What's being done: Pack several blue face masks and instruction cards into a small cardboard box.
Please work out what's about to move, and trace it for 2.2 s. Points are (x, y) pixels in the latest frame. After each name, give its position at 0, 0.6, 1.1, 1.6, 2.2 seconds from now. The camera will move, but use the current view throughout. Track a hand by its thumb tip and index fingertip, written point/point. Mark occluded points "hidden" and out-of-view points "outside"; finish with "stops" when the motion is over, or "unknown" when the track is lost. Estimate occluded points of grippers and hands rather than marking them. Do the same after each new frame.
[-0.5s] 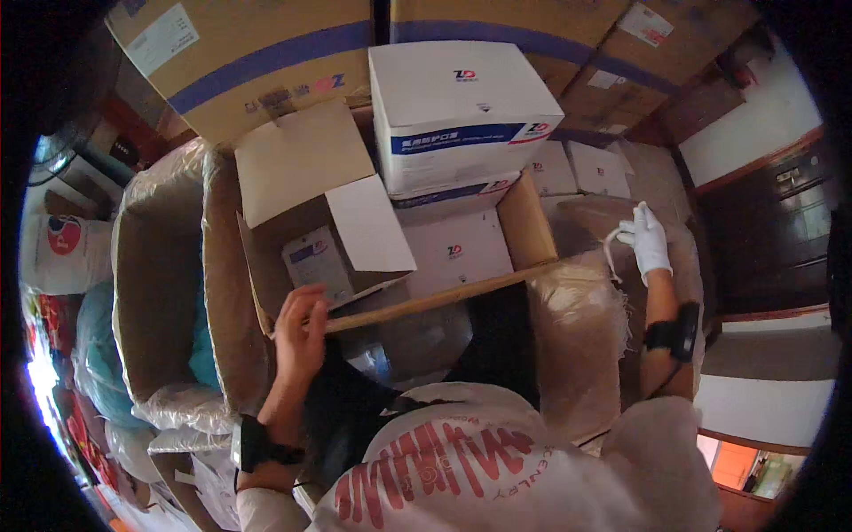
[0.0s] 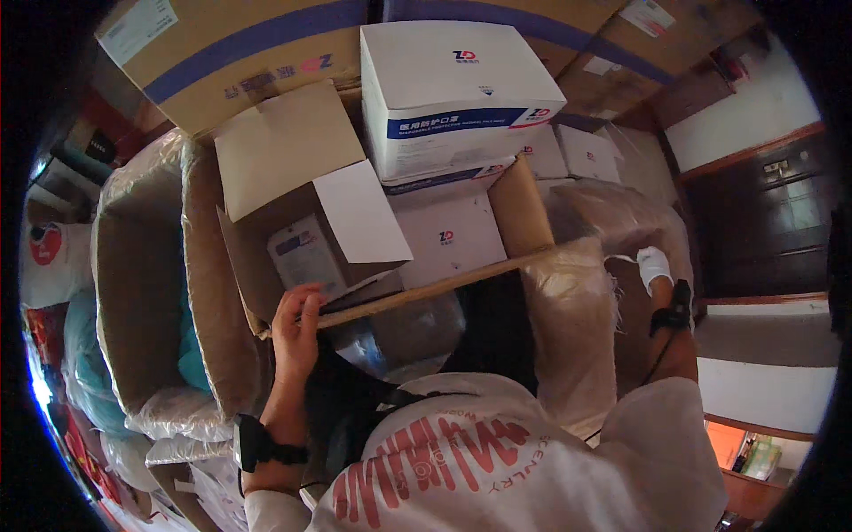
white plastic mask strap: (618, 258) (611, 258) (612, 263) (614, 270) (607, 244)
left hand: (311, 299)/(320, 300) (331, 312)/(336, 310) (436, 321)/(433, 320) (627, 303)/(622, 293) (644, 290)/(637, 277)
right hand: (633, 254)/(641, 255) (636, 245)/(609, 270) (629, 247)/(606, 261) (630, 273)/(609, 269) (585, 328)/(572, 326)

